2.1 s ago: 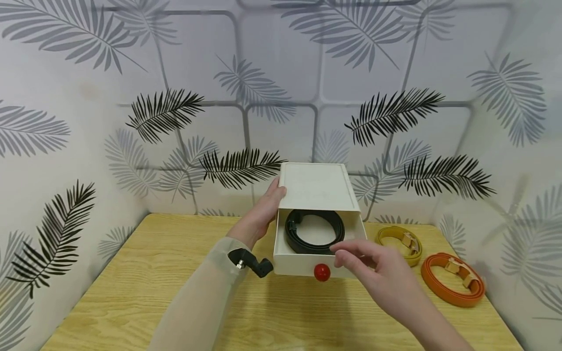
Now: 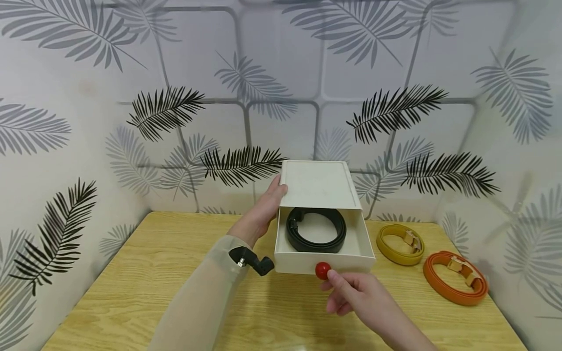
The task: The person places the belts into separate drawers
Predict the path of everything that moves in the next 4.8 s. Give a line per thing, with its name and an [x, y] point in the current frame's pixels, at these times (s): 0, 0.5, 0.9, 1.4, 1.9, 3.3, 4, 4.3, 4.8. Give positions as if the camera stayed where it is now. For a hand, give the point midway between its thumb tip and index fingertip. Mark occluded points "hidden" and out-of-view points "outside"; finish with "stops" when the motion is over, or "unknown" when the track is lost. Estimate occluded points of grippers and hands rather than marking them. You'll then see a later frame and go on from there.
white top drawer with red knob: [322, 250] [323, 249] [323, 249] [324, 247] [322, 244] [320, 228] [319, 221] stops
right hand: [321, 273] [319, 272] [319, 271] [320, 266] [318, 260] [316, 239] [316, 230] [315, 226] [314, 224]

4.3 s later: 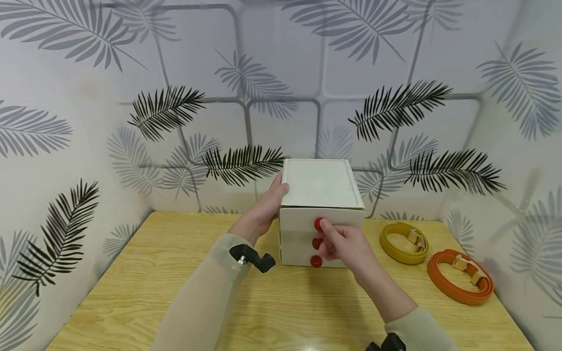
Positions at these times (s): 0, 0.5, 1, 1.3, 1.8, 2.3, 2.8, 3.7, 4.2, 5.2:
right hand: [317, 226] [316, 223] [316, 221] [316, 223] [317, 226] [319, 237] [320, 245] [315, 239] [312, 239] [311, 244]

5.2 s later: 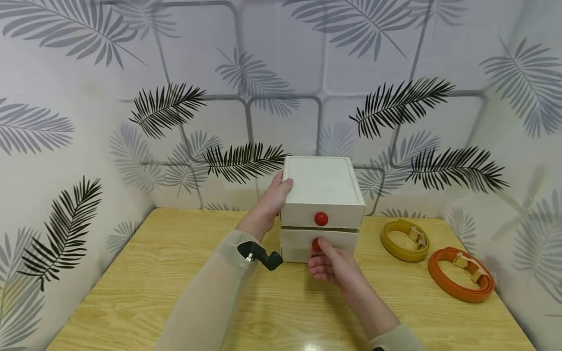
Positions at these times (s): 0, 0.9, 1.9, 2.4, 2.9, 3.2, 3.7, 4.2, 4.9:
white middle drawer with red knob: [320, 241] [320, 246] [322, 252] [321, 256] [321, 259] [322, 261] stops
right hand: [312, 241] [313, 250] [314, 265] [314, 273] [314, 281] [316, 284] [316, 290] stops

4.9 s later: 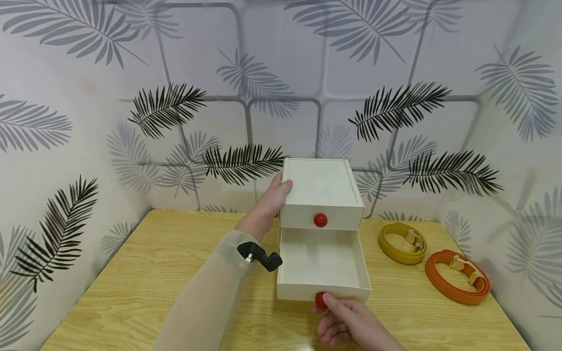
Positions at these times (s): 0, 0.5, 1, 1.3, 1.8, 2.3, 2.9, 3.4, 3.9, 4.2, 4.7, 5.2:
right hand: [316, 295] [316, 295] [322, 301] [327, 298] [343, 303] [356, 300] [366, 284] [375, 274] [380, 260] [383, 255] [386, 246] [385, 243]

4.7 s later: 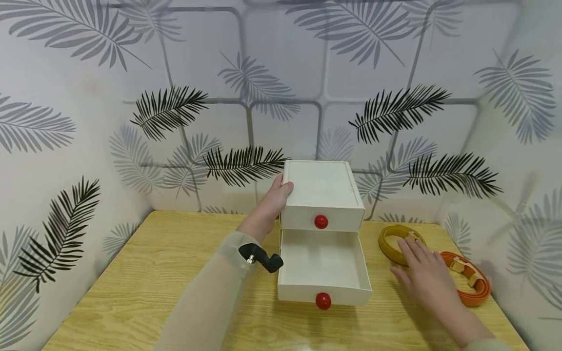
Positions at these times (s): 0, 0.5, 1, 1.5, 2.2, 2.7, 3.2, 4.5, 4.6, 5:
coiled yellow belt: [401, 243] [401, 243] [401, 243] [401, 243] [402, 244] [402, 243] [400, 246] [405, 251] stops
right hand: [387, 248] [386, 244] [387, 245] [388, 248] [390, 249] [391, 251] [391, 252] [399, 263] [399, 265] [403, 269]

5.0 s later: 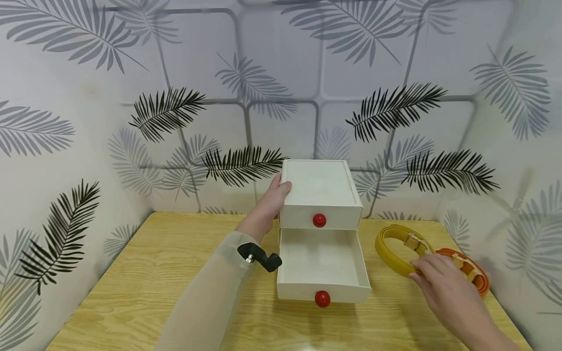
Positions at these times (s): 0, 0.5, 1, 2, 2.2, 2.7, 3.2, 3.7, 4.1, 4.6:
coiled yellow belt: [404, 251] [406, 253] [400, 254] [369, 256] [362, 256] [343, 260] [331, 259] [321, 256] [318, 253] [317, 252]
right hand: [401, 266] [404, 271] [400, 272] [372, 274] [366, 274] [348, 274] [337, 271] [327, 264] [325, 259] [322, 257]

